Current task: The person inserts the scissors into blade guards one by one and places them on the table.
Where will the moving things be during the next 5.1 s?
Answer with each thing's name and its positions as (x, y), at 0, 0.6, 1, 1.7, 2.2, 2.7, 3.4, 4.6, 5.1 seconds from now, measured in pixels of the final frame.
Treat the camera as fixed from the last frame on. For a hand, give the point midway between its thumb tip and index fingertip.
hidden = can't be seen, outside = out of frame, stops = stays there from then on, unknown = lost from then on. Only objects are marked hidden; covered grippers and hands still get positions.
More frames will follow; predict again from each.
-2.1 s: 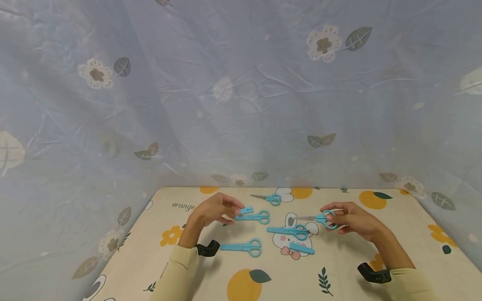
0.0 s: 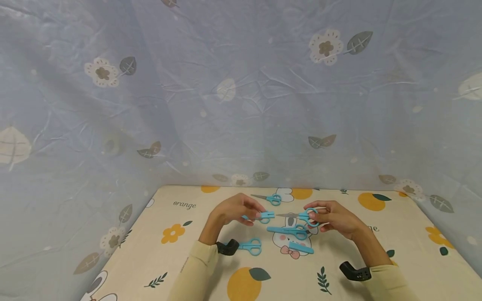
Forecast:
blue plastic blade guard: (264, 215) (265, 215) (269, 216) (273, 216) (273, 216) (273, 216) (275, 217) (278, 216) (280, 219)
left hand: (262, 214) (264, 213) (267, 213) (269, 214) (271, 214) (272, 214) (273, 215) (274, 214) (277, 216)
right hand: (306, 211) (304, 212) (303, 211) (300, 212) (298, 212) stops

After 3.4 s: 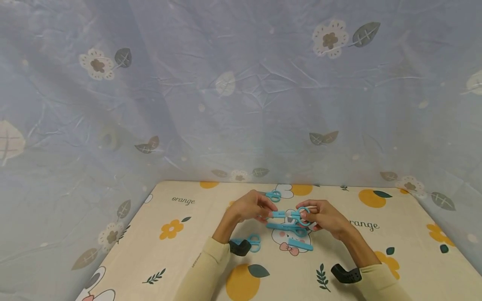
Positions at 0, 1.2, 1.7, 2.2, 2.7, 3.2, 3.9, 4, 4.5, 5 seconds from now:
blue-handled scissors: (294, 215) (291, 214) (292, 216) (291, 216) (293, 213) (297, 209) (300, 210) (301, 210) (310, 211) (313, 213)
blue plastic blade guard: (275, 215) (277, 214) (280, 216) (281, 216) (283, 213) (287, 209) (289, 210) (290, 210) (299, 210) (302, 213)
left hand: (273, 212) (274, 212) (277, 213) (278, 214) (280, 211) (278, 203) (276, 203) (274, 202) (262, 197) (250, 197)
right hand: (296, 211) (294, 208) (294, 210) (293, 210) (294, 208) (300, 201) (306, 203) (308, 203) (316, 204) (320, 206)

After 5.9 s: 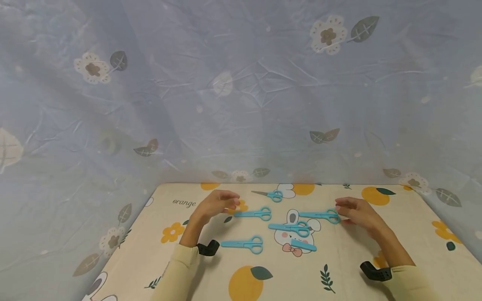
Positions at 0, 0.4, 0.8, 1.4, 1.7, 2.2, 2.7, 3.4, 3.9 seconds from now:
left hand: (238, 199) (238, 200) (245, 204) (250, 207) (254, 209) (272, 220) (297, 224) (302, 235) (300, 242)
right hand: (334, 204) (335, 203) (332, 204) (329, 206) (327, 206) (318, 210) (307, 203) (306, 202) (314, 201)

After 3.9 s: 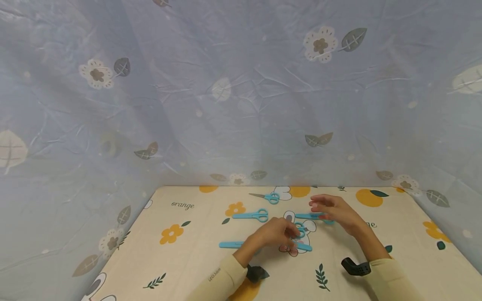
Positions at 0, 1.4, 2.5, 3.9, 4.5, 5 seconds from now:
blue plastic blade guard: (300, 246) (299, 245) (294, 244) (289, 238) (262, 223) (241, 223)
left hand: (296, 241) (297, 246) (291, 243) (287, 241) (260, 223) (239, 223)
right hand: (309, 202) (311, 201) (310, 201) (310, 201) (305, 200) (295, 197)

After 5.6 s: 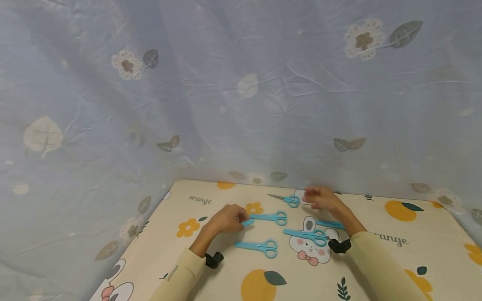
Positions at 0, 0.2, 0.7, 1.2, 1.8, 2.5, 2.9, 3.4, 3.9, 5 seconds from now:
blue plastic blade guard: (246, 224) (244, 224) (243, 223) (243, 223) (244, 222) (237, 228) (237, 229) (234, 230) (224, 233) (213, 238)
blue-handled scissors: (285, 199) (285, 199) (286, 199) (287, 199) (293, 204) (327, 205) (337, 208) (345, 212) (352, 227) (352, 227)
left hand: (244, 225) (243, 224) (242, 225) (243, 225) (246, 221) (237, 221) (243, 221) (240, 221) (229, 223) (214, 236)
right hand: (303, 194) (298, 193) (292, 199) (292, 202) (298, 200) (332, 202) (343, 205) (351, 209) (359, 221) (359, 223)

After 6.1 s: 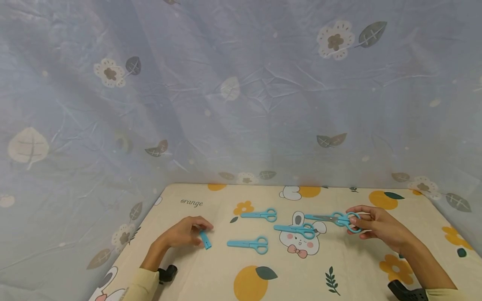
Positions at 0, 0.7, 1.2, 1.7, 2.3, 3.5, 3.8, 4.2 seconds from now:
blue plastic blade guard: (205, 238) (209, 231) (216, 222) (223, 216) (234, 214) (263, 219) (268, 219) (275, 219)
blue-handled scissors: (339, 220) (340, 220) (341, 221) (340, 222) (337, 222) (324, 223) (321, 224) (319, 223)
left hand: (208, 235) (211, 231) (216, 221) (222, 214) (234, 211) (262, 217) (267, 217) (273, 217)
right hand: (346, 215) (347, 215) (348, 216) (346, 219) (343, 218) (331, 218) (327, 218) (323, 217)

